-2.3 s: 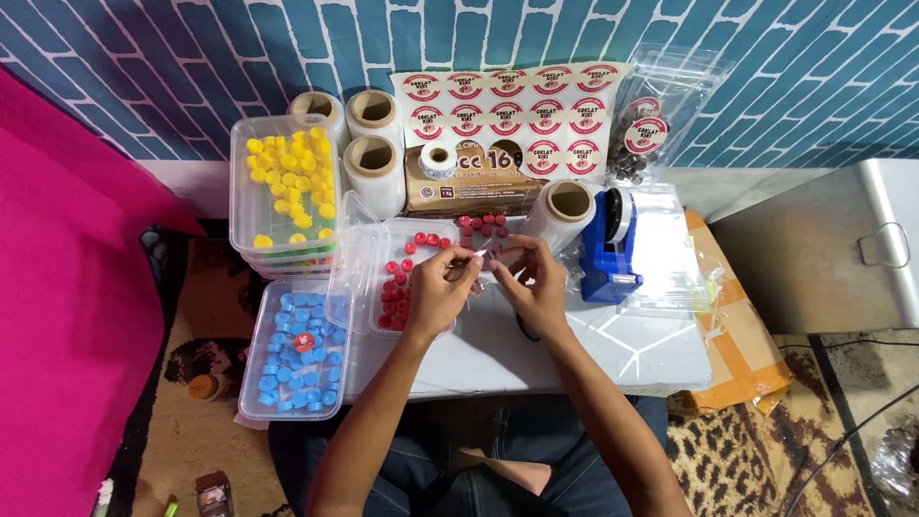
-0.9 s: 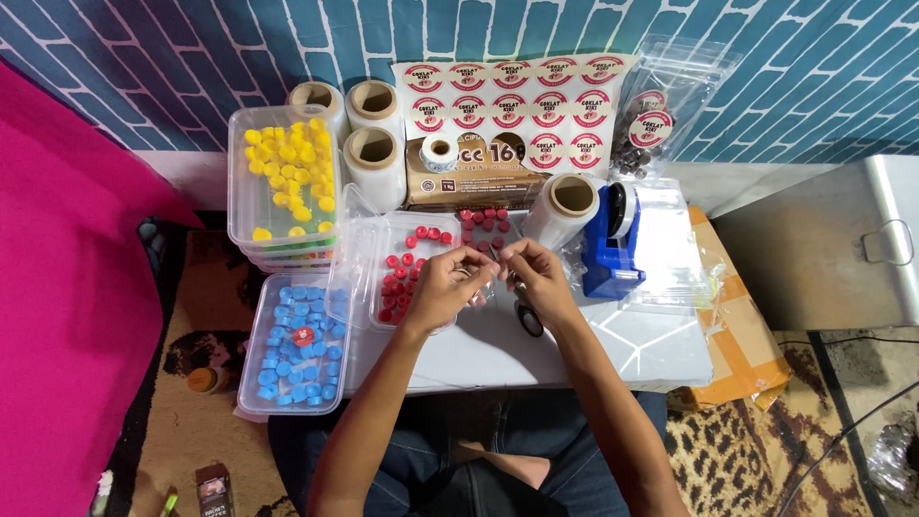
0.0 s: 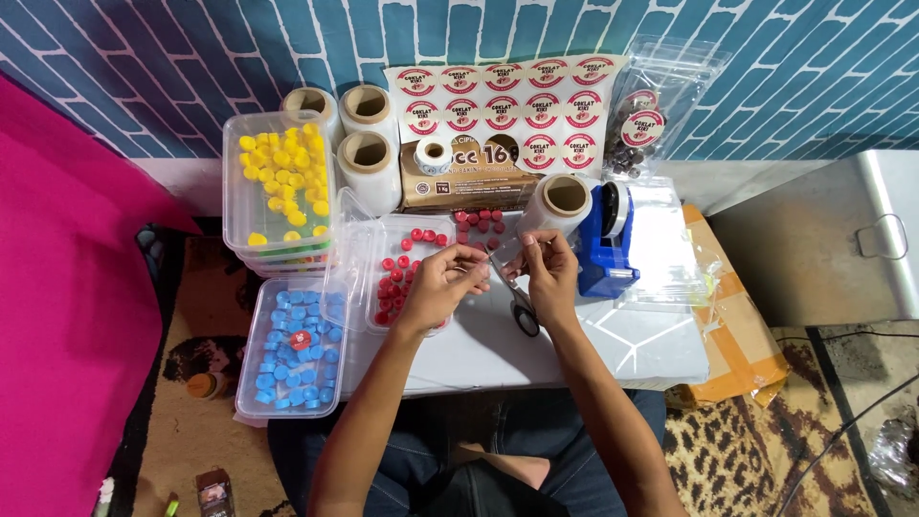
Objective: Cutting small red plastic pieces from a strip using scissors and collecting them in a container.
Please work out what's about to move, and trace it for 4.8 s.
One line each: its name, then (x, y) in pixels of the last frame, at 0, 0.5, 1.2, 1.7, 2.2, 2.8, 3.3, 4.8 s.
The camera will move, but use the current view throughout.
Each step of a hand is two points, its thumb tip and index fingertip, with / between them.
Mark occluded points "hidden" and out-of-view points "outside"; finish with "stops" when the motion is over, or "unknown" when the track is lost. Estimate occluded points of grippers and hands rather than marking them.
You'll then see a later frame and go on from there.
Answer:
small clear plastic wrapper: (505, 256) (505, 254) (484, 259) (484, 261) (491, 262) (490, 262) (491, 260) (482, 266)
left hand: (488, 271)/(485, 257) (489, 273)/(480, 250) (479, 279)/(481, 251) (479, 281)/(481, 249) (484, 275)/(490, 253) (480, 268)/(484, 262) (475, 261)/(469, 255) (468, 252)/(471, 252)
right hand: (529, 238)/(523, 237) (534, 235)/(527, 234) (486, 269)/(490, 246) (491, 265)/(490, 263) (506, 251)/(501, 263) (507, 252)/(501, 262) (511, 250)/(506, 257) (491, 261)/(486, 264)

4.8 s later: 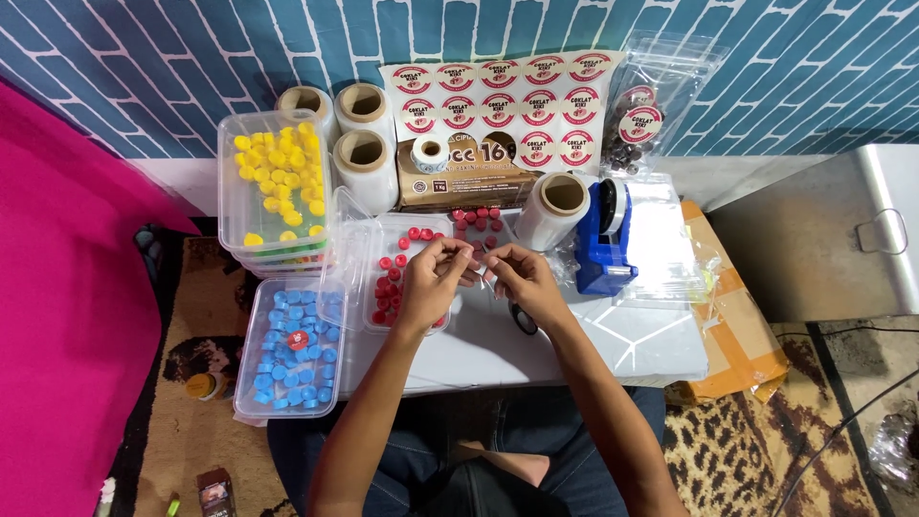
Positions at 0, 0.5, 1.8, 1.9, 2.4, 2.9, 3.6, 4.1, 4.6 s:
left hand: (467, 252)/(471, 252) (483, 262)/(474, 250) (456, 245)/(443, 237) (458, 247)/(443, 236) (443, 258)/(442, 227) (477, 261)/(483, 251) (480, 264)/(483, 254) (472, 261)/(472, 255) (471, 261)/(472, 254)

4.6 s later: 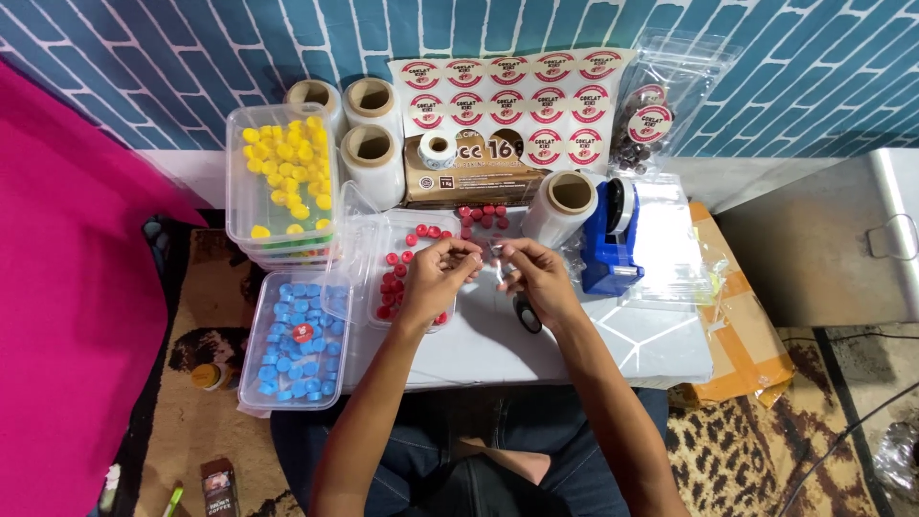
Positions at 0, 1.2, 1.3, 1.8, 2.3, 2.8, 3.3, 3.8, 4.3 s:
small clear plastic wrapper: (492, 261) (493, 252) (492, 250) (492, 250) (491, 250) (490, 250) (494, 251) (491, 251) (492, 225)
small round red piece: hidden hidden hidden (469, 252) (477, 260) (474, 252) (491, 253) (491, 251) (492, 222)
left hand: (477, 258)/(479, 252) (429, 263)/(420, 254) (430, 258)/(426, 253) (469, 263)/(471, 246) (478, 269)/(472, 246) (478, 264)/(474, 242) (491, 263)/(498, 245) (494, 264)/(494, 228) (485, 218)/(487, 216)
right hand: (509, 248)/(499, 245) (505, 247)/(498, 245) (506, 247)/(498, 245) (503, 247)/(496, 243) (505, 248)/(496, 243) (505, 248)/(496, 244) (503, 249)/(493, 244) (497, 256)/(495, 244) (493, 227)/(491, 211)

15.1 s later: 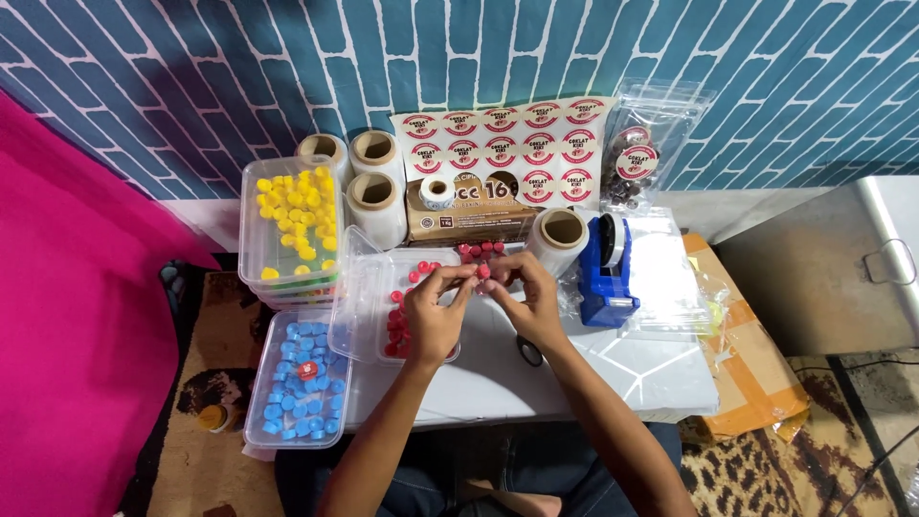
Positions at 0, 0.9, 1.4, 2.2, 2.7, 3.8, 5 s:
left hand: (476, 280)/(474, 273) (480, 286)/(483, 281) (475, 283)/(478, 283) (479, 281)/(475, 293) (473, 278)/(474, 294) (475, 286)/(474, 305) (476, 282)/(478, 294)
right hand: (481, 283)/(488, 265) (479, 288)/(483, 276) (482, 286)/(481, 274) (485, 286)/(487, 276) (482, 290)/(479, 267) (491, 282)/(485, 284) (482, 287)/(479, 278)

